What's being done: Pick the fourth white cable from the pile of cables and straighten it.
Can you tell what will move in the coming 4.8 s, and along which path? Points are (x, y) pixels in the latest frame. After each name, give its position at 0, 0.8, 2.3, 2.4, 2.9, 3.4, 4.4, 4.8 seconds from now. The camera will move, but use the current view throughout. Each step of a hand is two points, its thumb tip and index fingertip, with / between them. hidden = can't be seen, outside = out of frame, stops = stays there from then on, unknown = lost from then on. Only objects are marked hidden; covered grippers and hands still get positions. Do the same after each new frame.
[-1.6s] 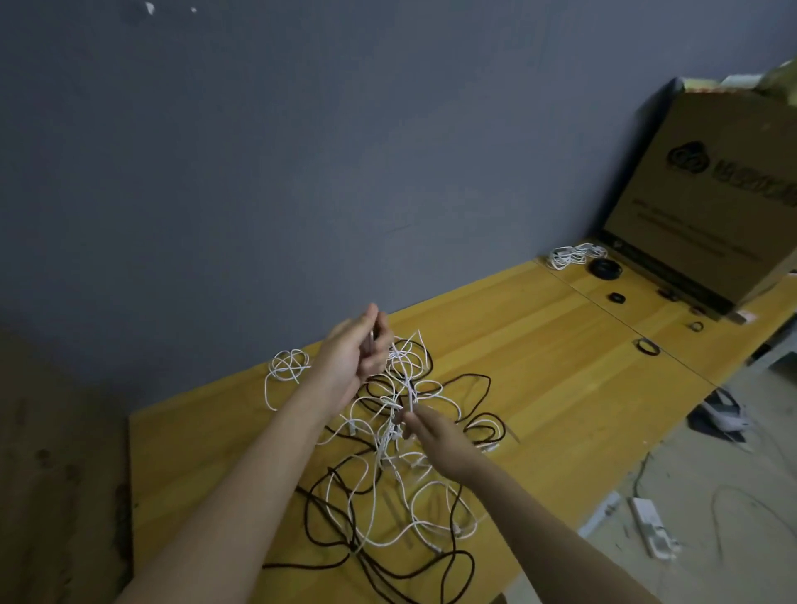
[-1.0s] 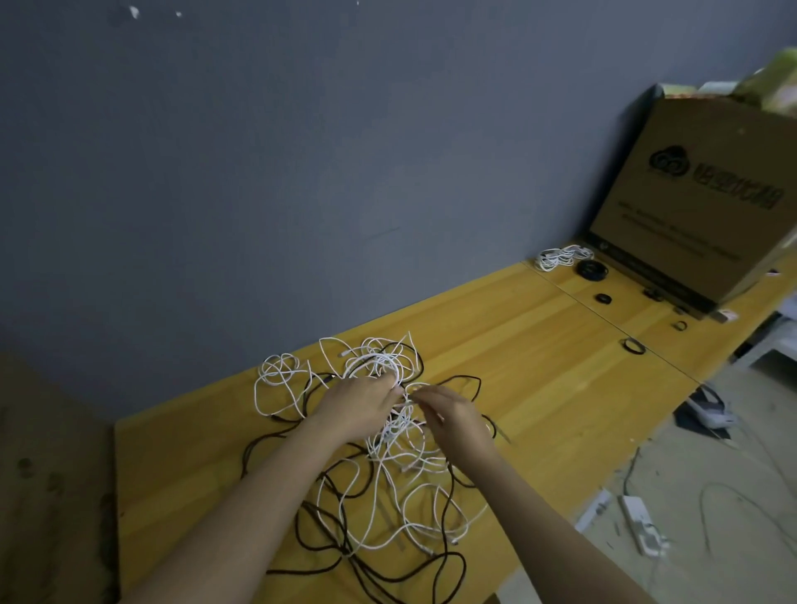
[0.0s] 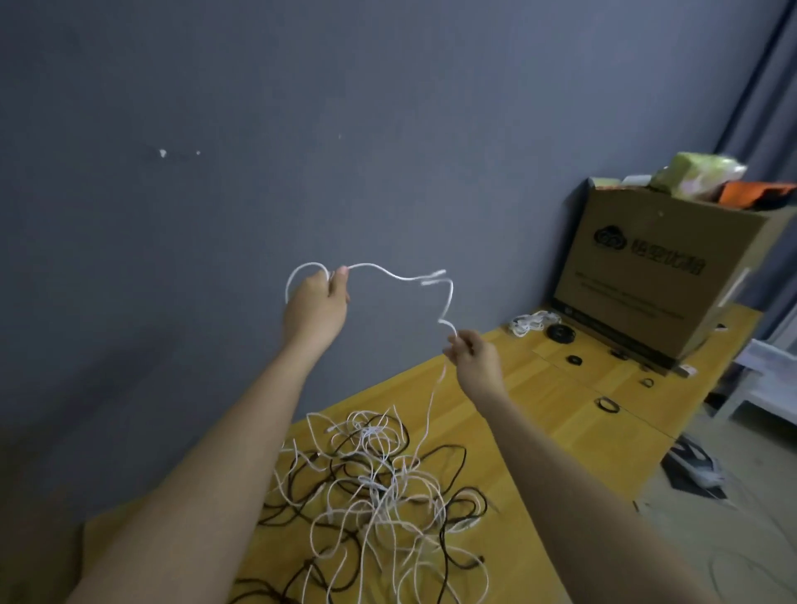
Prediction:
white cable: (386, 273) (412, 197) (362, 238) (381, 237) (411, 254) (424, 292) (357, 311) (374, 360)
left hand: (338, 264)/(343, 298) (396, 177)/(384, 213) (312, 186)/(317, 227) (334, 187)/(334, 228) (371, 213)/(361, 252) (397, 281)/(362, 291) (370, 325)/(368, 319) (387, 355)/(352, 363)
right hand: (458, 341)/(447, 344) (451, 263)/(453, 250) (474, 347)/(450, 350) (446, 357)/(428, 355) (466, 324)/(481, 294) (470, 307)/(463, 316) (381, 415)/(372, 401) (415, 393)/(416, 398)

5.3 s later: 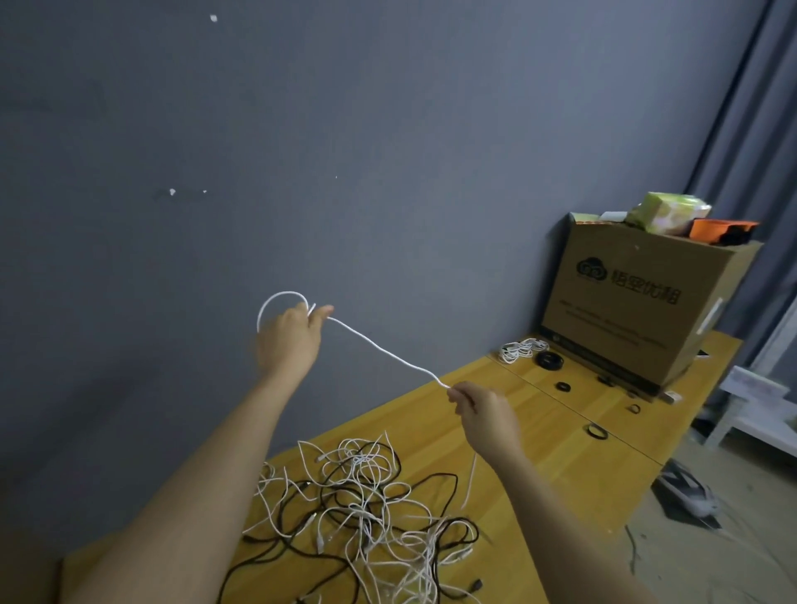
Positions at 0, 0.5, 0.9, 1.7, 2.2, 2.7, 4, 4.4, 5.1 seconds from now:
white cable: (355, 333) (424, 102) (416, 209) (370, 321) (387, 365) (397, 337) (375, 318) (395, 373) (401, 404)
left hand: (324, 301)/(301, 319) (397, 174)/(360, 206) (391, 238)/(384, 268) (381, 324)/(376, 334) (403, 362)/(375, 377) (398, 312)/(386, 337) (359, 315)/(350, 341) (395, 348)/(388, 369) (402, 372)/(394, 403)
right hand: (454, 389)/(448, 397) (519, 46)/(496, 56) (477, 217)/(460, 230) (384, 417)/(406, 440) (443, 398)/(450, 398) (384, 443)/(383, 440) (457, 339)/(458, 347) (407, 426)/(403, 389) (393, 424)/(395, 415)

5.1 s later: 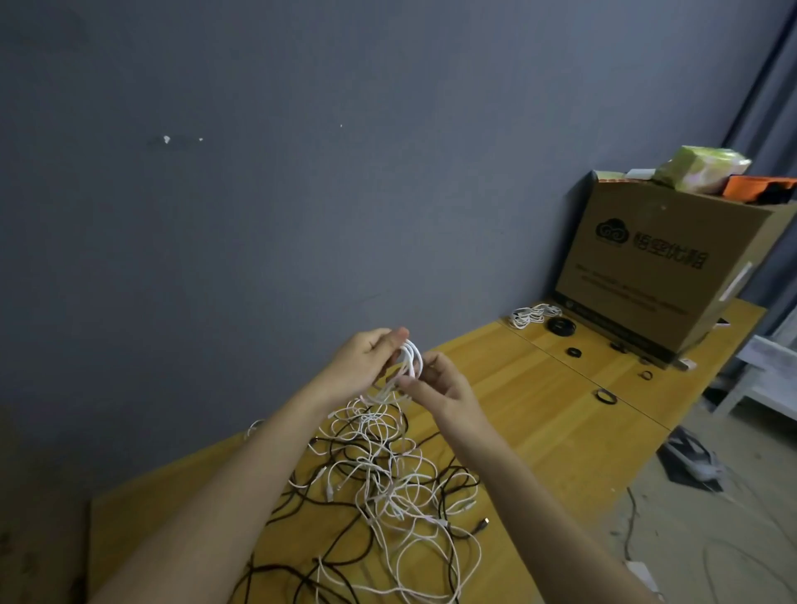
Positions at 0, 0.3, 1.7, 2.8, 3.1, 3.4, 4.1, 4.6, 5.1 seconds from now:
white cable: (406, 361) (409, 371) (365, 347) (387, 352) (379, 349) (367, 333) (393, 416) (319, 344) (372, 344)
left hand: (407, 329)/(399, 361) (405, 335)/(401, 361) (370, 329)/(378, 337) (369, 317)/(370, 344) (365, 316)/(373, 329) (389, 328)/(387, 317) (404, 429)/(377, 422) (330, 348)/(327, 360) (375, 340)/(367, 353)
right hand: (398, 381)/(400, 372) (403, 365)/(398, 375) (370, 440)/(369, 439) (445, 413)/(435, 418) (436, 422)/(425, 444) (415, 446)/(407, 441) (492, 403)/(474, 427) (503, 413)/(494, 423) (443, 368)/(438, 357)

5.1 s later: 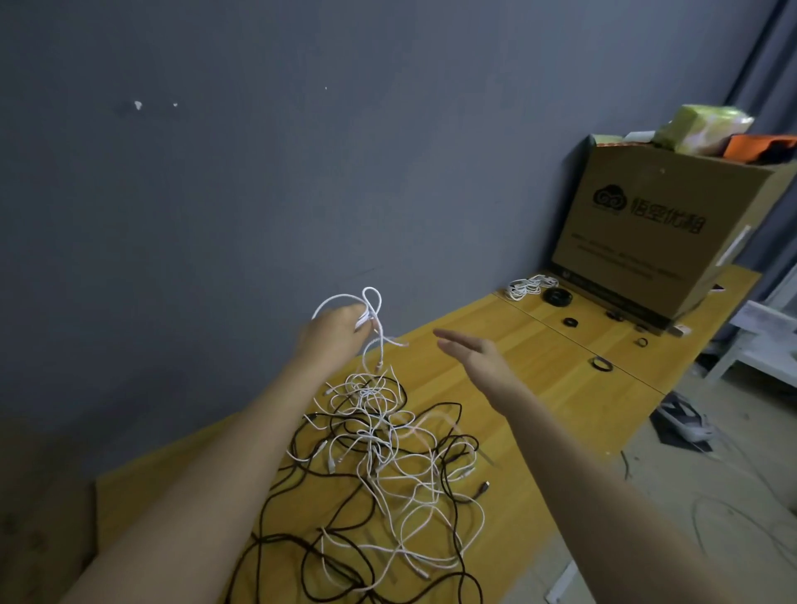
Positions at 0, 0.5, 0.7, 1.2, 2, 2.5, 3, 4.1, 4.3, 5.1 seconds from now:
white cable: (366, 316) (389, 321) (354, 297) (363, 308) (407, 348) (383, 322) (382, 301) (362, 287) (361, 302) (339, 327)
left hand: (369, 312)/(361, 326) (392, 327)/(369, 340) (331, 293)/(322, 317) (369, 308)/(356, 327) (427, 356)/(412, 367) (378, 299)/(382, 320) (379, 282)/(378, 307) (377, 286)/(379, 278) (380, 314)/(377, 309) (351, 321)/(341, 330)
right hand: (439, 338)/(434, 328) (464, 323)/(460, 321) (516, 338)/(515, 338) (450, 330)/(486, 297) (436, 331)/(433, 327) (432, 364)/(422, 380) (431, 356)/(423, 365) (397, 394)/(385, 393) (395, 405)/(384, 399) (466, 370)/(462, 366)

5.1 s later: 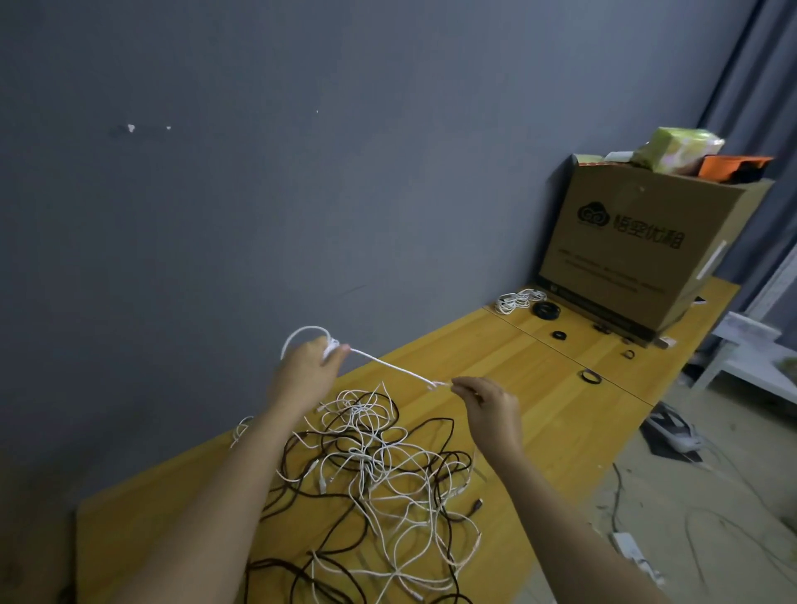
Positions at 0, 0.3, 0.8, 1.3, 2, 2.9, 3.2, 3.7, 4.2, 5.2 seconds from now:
white cable: (331, 345) (323, 333) (363, 303) (356, 351) (353, 312) (380, 313) (363, 325) (384, 370) (379, 368) (402, 364)
left hand: (343, 339)/(333, 348) (332, 327)/(321, 353) (381, 299)/(363, 321) (371, 346)/(356, 376) (371, 324)/(366, 321) (374, 299)/(388, 318) (387, 333)/(379, 334) (408, 371)/(395, 393) (366, 327)/(352, 364) (392, 338)/(399, 357)
right hand: (457, 387)/(454, 382) (475, 393)/(456, 375) (385, 376)/(375, 378) (472, 286)/(470, 290) (372, 407)/(366, 400) (398, 383)/(383, 383) (375, 410)/(372, 411) (423, 353)/(419, 351) (407, 328)/(378, 351) (403, 346)/(395, 354)

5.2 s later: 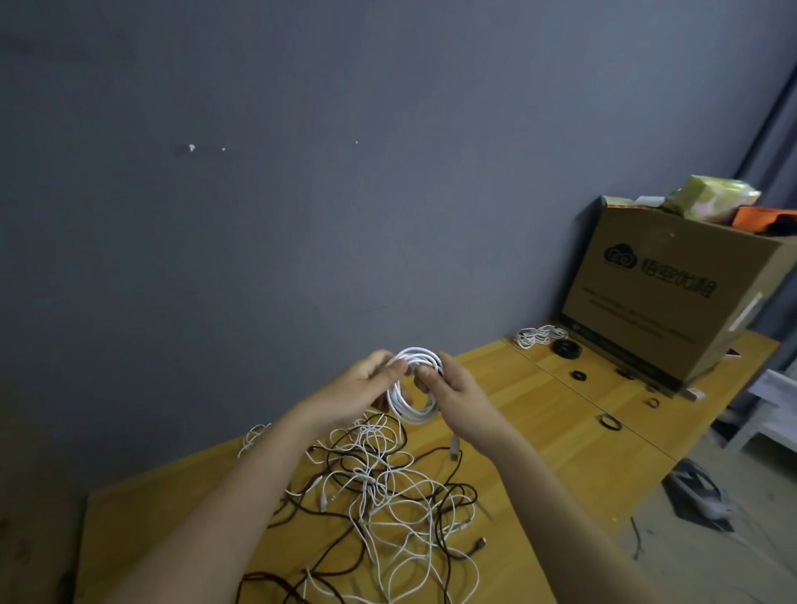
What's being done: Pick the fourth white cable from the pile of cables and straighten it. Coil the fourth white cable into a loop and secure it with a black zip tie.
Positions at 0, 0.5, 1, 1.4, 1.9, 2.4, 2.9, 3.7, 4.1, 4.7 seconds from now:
white cable: (415, 384) (439, 349) (515, 359) (596, 374) (691, 371) (682, 338) (693, 374) (680, 382) (683, 375) (691, 340)
black zip tie: (625, 374) (625, 374) (625, 374) (625, 374) (625, 374) (625, 374) (625, 374) (627, 372) (637, 367) (646, 337)
left hand: (407, 357)/(413, 377) (430, 318)/(432, 338) (500, 338)/(498, 359) (588, 365)/(576, 379) (681, 362)/(676, 377) (676, 334)/(678, 339) (659, 359)/(657, 362) (637, 377)/(631, 379) (640, 366)/(632, 367) (647, 335)/(646, 333)
right hand: (417, 367)/(409, 374) (446, 322)/(430, 322) (535, 345)/(514, 348) (620, 358)/(598, 360) (708, 355)/(684, 361) (687, 329)/(679, 336) (696, 364)/(687, 369) (678, 372)/(680, 380) (682, 367)/(683, 373) (684, 331)/(687, 336)

